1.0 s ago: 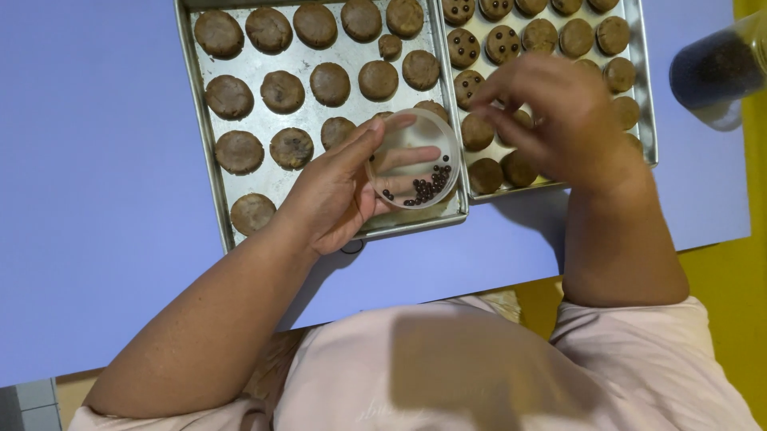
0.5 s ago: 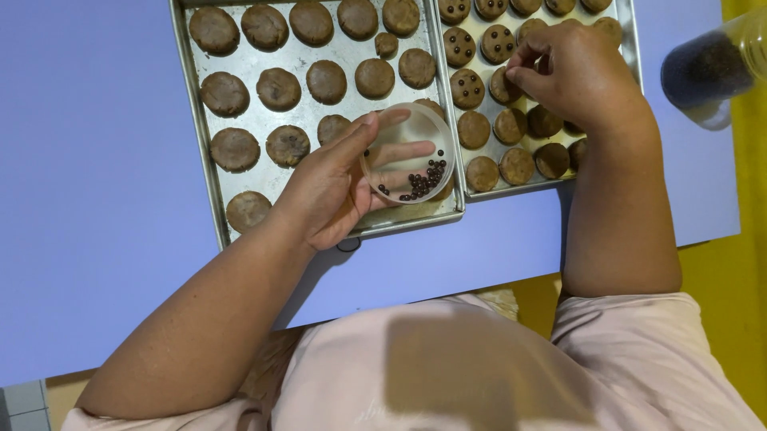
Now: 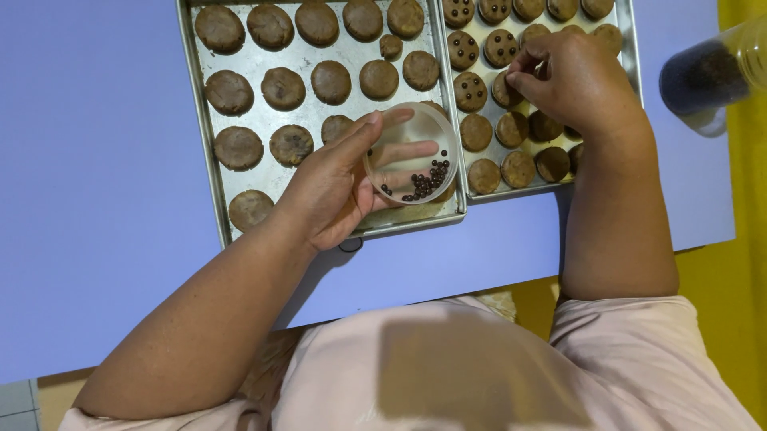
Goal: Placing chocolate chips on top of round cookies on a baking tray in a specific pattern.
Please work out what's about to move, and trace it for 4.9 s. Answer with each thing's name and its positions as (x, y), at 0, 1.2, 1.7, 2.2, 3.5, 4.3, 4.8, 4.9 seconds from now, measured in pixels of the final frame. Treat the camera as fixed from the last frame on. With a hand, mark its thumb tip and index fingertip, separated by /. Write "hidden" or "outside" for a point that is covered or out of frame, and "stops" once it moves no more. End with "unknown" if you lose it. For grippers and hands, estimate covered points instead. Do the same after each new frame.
right hand: (516, 76)/(520, 79) (521, 75)/(515, 73) (517, 61)/(519, 59) (412, 159)/(396, 148) (407, 159)/(417, 150) (526, 75)/(528, 69) stops

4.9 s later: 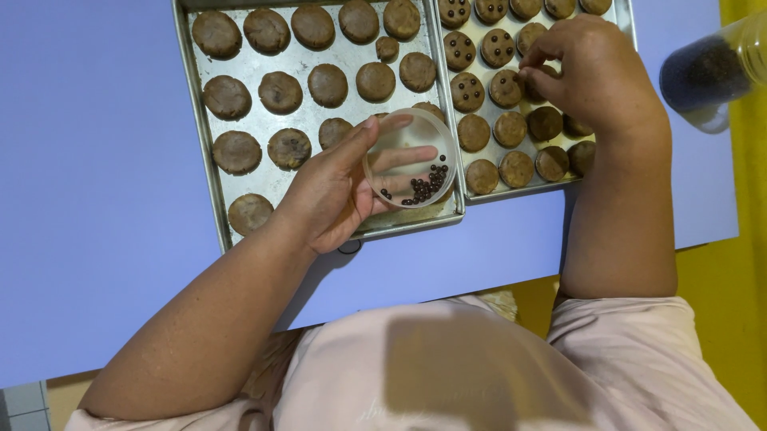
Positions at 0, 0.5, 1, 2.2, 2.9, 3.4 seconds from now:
right hand: (526, 73)/(529, 65) (525, 49)/(526, 46) (414, 189)/(390, 188) (450, 133)/(436, 127) (429, 138)/(427, 128) (419, 146)/(419, 135)

